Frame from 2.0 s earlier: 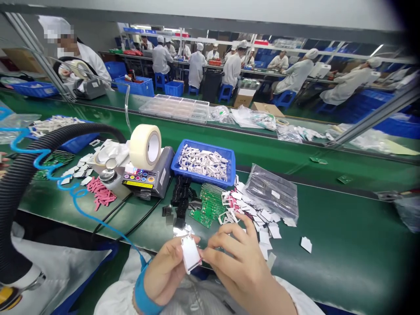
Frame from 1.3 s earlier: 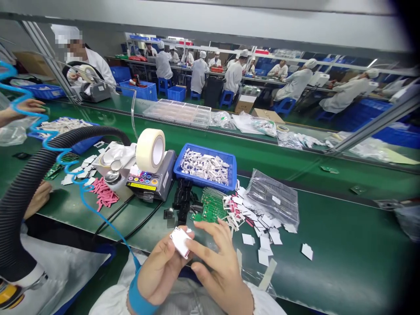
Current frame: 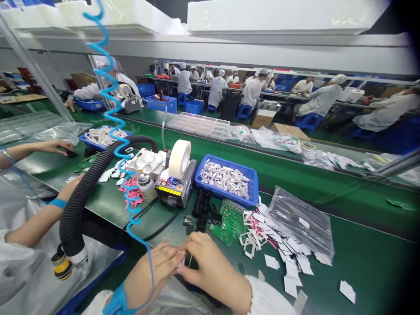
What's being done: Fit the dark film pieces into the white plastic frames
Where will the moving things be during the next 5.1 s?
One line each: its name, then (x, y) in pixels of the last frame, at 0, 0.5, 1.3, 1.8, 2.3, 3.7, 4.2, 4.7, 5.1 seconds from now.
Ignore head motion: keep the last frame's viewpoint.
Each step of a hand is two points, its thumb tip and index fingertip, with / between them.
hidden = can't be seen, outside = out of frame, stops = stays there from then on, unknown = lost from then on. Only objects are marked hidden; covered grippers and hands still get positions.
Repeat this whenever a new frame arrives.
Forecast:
white plastic frame with film and backing: (182, 260) (99, 270) (138, 257) (216, 239) (213, 241) (202, 260) (209, 264) (211, 265) (208, 262)
pink rubber strip: hidden hidden hidden hidden hidden (204, 270) (211, 274) (214, 277) (209, 274)
piece of clear tape: hidden (171, 203) (183, 222) (221, 239) (215, 240) hidden hidden hidden hidden
left hand: (174, 272)/(181, 257) (92, 272)/(95, 255) (133, 257)/(137, 244) (214, 238)/(217, 229) (211, 240)/(213, 227) (198, 249)/(206, 243) (205, 253)/(212, 244) (207, 254)/(215, 250) (205, 253)/(212, 254)
right hand: (177, 271)/(179, 259) (178, 201)/(178, 208) (183, 225)/(186, 235) (222, 246)/(222, 254) (224, 237)/(222, 244) (255, 270)/(249, 260) unknown

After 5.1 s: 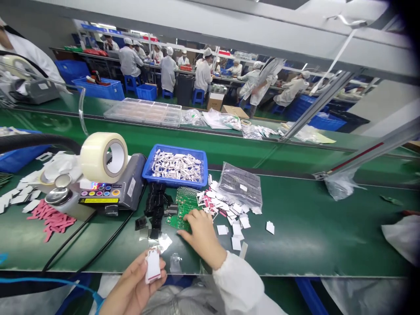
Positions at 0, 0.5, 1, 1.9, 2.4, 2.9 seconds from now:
white plastic frame with film and backing: (153, 265) (148, 256) (149, 252) hidden hidden hidden
green circuit board: hidden (183, 215) (150, 237) (171, 205) (212, 155) hidden
pink rubber strip: (154, 277) (148, 267) hidden hidden hidden hidden
left hand: (149, 256)/(159, 253) (145, 248)/(154, 244) (150, 247)/(157, 231) (137, 230)/(146, 219) unknown
right hand: (182, 228)/(185, 221) (188, 221)/(188, 225) (161, 252)/(149, 237) (178, 211)/(178, 197) (212, 153)/(214, 150) (199, 197)/(195, 196)

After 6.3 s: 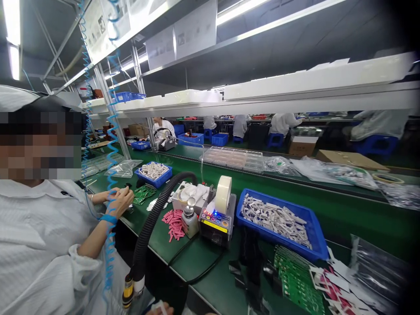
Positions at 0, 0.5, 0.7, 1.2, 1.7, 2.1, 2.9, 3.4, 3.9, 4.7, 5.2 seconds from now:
white plastic frame: hidden outside outside outside outside outside outside (272, 306) (259, 305) outside outside
dark film piece: hidden hidden hidden outside outside outside outside (278, 291) (268, 295) outside outside

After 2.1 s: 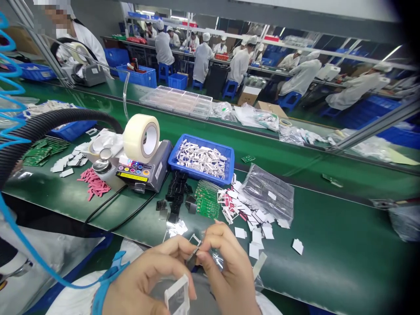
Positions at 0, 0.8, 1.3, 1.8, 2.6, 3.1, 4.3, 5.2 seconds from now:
white plastic frame: (177, 297) (178, 295) (158, 242) (153, 240) (165, 270) (150, 277) (160, 299) (144, 257)
dark film piece: (193, 257) (191, 255) (169, 226) (165, 228) (179, 248) (179, 259) (177, 261) (166, 242)
left hand: outside/(198, 304) outside/(192, 296) (154, 235)/(173, 231) (149, 232)/(166, 227) (161, 267)/(178, 266) (142, 259)/(164, 271) outside/(180, 311) (136, 245)/(159, 252)
right hand: (201, 247)/(199, 255) (197, 242)/(196, 255) (195, 241)/(195, 254) (204, 246)/(204, 257) (180, 262)/(181, 234) (183, 286)/(179, 243) (184, 246)/(186, 257) (183, 271)/(187, 282)

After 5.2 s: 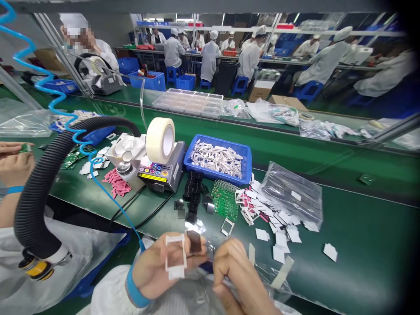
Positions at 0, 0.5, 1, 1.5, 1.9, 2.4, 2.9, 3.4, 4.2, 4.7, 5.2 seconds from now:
white plastic frame: (175, 255) (183, 253) (196, 255) (196, 239) (200, 236) (195, 226) (182, 229) (204, 242) (197, 252) (176, 236) (198, 269)
dark film piece: (194, 242) (206, 242) (210, 243) (226, 228) (201, 235) (196, 225) (182, 229) (204, 240) (196, 251) (176, 234) (198, 268)
white backing plate: (262, 234) (262, 234) (262, 234) (262, 234) (262, 234) (262, 234) (267, 236) (249, 242) (210, 236) (192, 222) (223, 261)
left hand: (167, 243)/(188, 251) (174, 234)/(197, 245) (189, 242)/(207, 250) (193, 245)/(202, 228) (209, 241)/(201, 229) (203, 229)/(195, 220) (177, 221)/(189, 218) (200, 237)/(211, 232) (189, 250)/(206, 238) (170, 232)/(188, 221) (190, 262)/(215, 262)
right hand: (213, 272)/(217, 283) (223, 260)/(218, 225) (209, 247)/(203, 232) (230, 236)/(228, 222) (208, 244)/(212, 234) (196, 236)/(202, 222) (262, 234)/(261, 226) (254, 241)/(243, 234) (211, 231)/(203, 228) (207, 249)/(207, 260) (230, 269)/(207, 250)

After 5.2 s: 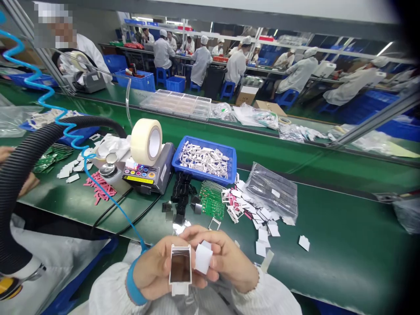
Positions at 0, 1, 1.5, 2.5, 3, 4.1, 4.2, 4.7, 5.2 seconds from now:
white plastic frame: (180, 268) (191, 270) (187, 274) (189, 258) (175, 255) (159, 234) (141, 239) (59, 271) (73, 262)
dark film piece: (180, 267) hidden hidden hidden hidden hidden hidden (59, 270) (73, 261)
white backing plate: (203, 257) (190, 270) (193, 274) (190, 260) (173, 257) hidden hidden hidden hidden
piece of clear tape: hidden hidden hidden hidden hidden hidden hidden (141, 190) (132, 207)
left hand: (172, 262)/(198, 260) (186, 247)/(201, 272) (183, 265)/(201, 266) (180, 251)/(199, 241) (172, 249)/(187, 249) (155, 248)/(162, 230) (140, 250)/(143, 234) (61, 278)/(61, 262) (72, 263)/(72, 254)
right hand: (211, 264)/(191, 248) (199, 285)/(192, 279) (225, 289)/(204, 260) (211, 245)/(211, 252) (181, 236)/(178, 243) (149, 245)/(154, 235) (139, 241)/(143, 227) (143, 191)/(148, 195) (128, 210)/(135, 216)

